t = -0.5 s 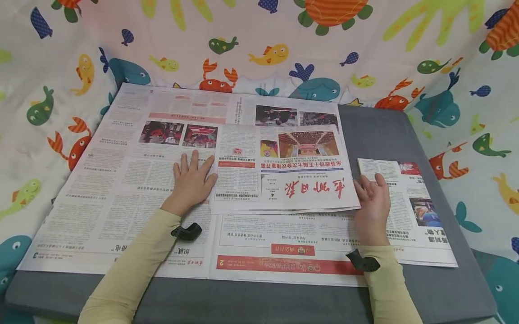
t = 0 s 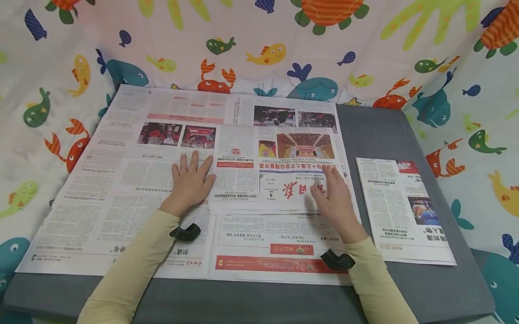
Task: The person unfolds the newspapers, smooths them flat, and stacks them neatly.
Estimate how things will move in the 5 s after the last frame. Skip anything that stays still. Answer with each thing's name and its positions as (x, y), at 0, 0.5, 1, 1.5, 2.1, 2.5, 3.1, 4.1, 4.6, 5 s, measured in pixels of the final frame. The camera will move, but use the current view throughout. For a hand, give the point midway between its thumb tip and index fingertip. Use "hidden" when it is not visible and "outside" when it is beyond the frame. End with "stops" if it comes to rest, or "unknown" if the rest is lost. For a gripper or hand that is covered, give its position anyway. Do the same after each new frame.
newspaper with red masthead and orange page: (277, 167) (278, 168) (278, 168) (280, 169) (279, 178) (280, 182) (271, 172) stops
left hand: (215, 165) (215, 165) (262, 154) (300, 168) (295, 170) (279, 178) (281, 198) (286, 201) (285, 199) (282, 194)
right hand: (321, 175) (302, 185) (302, 186) unknown

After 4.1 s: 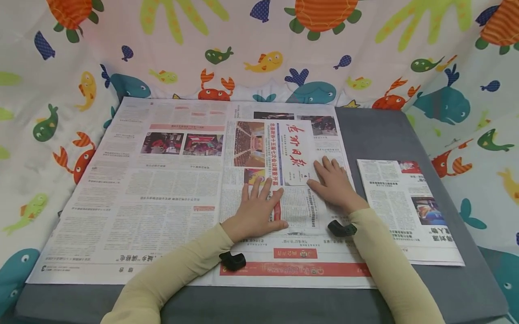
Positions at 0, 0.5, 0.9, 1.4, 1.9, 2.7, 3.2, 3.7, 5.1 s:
newspaper with red masthead and orange page: (272, 174) (271, 174) (272, 174) (272, 173) (268, 163) (222, 168) stops
left hand: (287, 205) (286, 203) (283, 198) (259, 189) (230, 183) (172, 176) unknown
right hand: (313, 170) (322, 170) (325, 169) (323, 169) (321, 174) unknown

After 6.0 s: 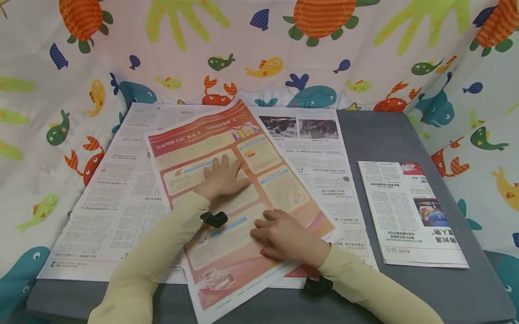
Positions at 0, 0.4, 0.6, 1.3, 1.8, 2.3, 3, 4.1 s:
newspaper with red masthead and orange page: (231, 196) (244, 185) stops
left hand: (248, 168) (268, 168) unknown
right hand: (259, 240) (249, 246) (246, 245) (241, 242) (235, 236) (197, 204) (191, 198) (198, 191)

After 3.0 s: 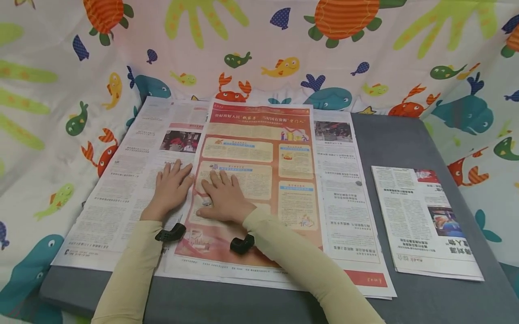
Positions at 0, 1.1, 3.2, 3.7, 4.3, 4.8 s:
newspaper with red masthead and orange page: (253, 183) (253, 183) (284, 184) (251, 183) (239, 185) (234, 183)
left hand: (195, 170) (197, 173) (174, 176) (145, 172) (133, 169) (135, 167)

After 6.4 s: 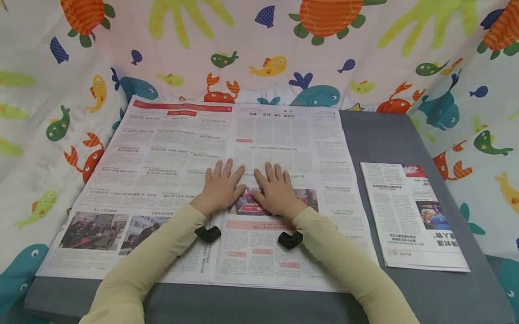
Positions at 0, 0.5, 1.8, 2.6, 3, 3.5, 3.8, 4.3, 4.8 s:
left hand: (246, 175) (203, 160) (159, 156) stops
right hand: (256, 180) (284, 176) (324, 174) (323, 174) unknown

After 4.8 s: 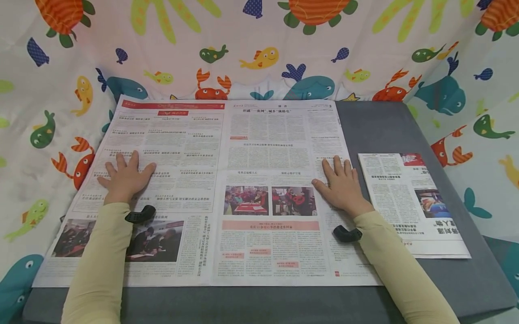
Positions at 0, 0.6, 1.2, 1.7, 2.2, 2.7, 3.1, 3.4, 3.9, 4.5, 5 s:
folded newspaper with blue photo: (410, 203) (410, 203) (410, 203) (409, 204) (411, 204) (416, 193) (390, 145) (284, 143) (240, 166) (243, 171) (242, 173)
right hand: (321, 170) (323, 170) (384, 210) (437, 208) (444, 215) (446, 197) (414, 147) (307, 141) (262, 164) (270, 167) (221, 194)

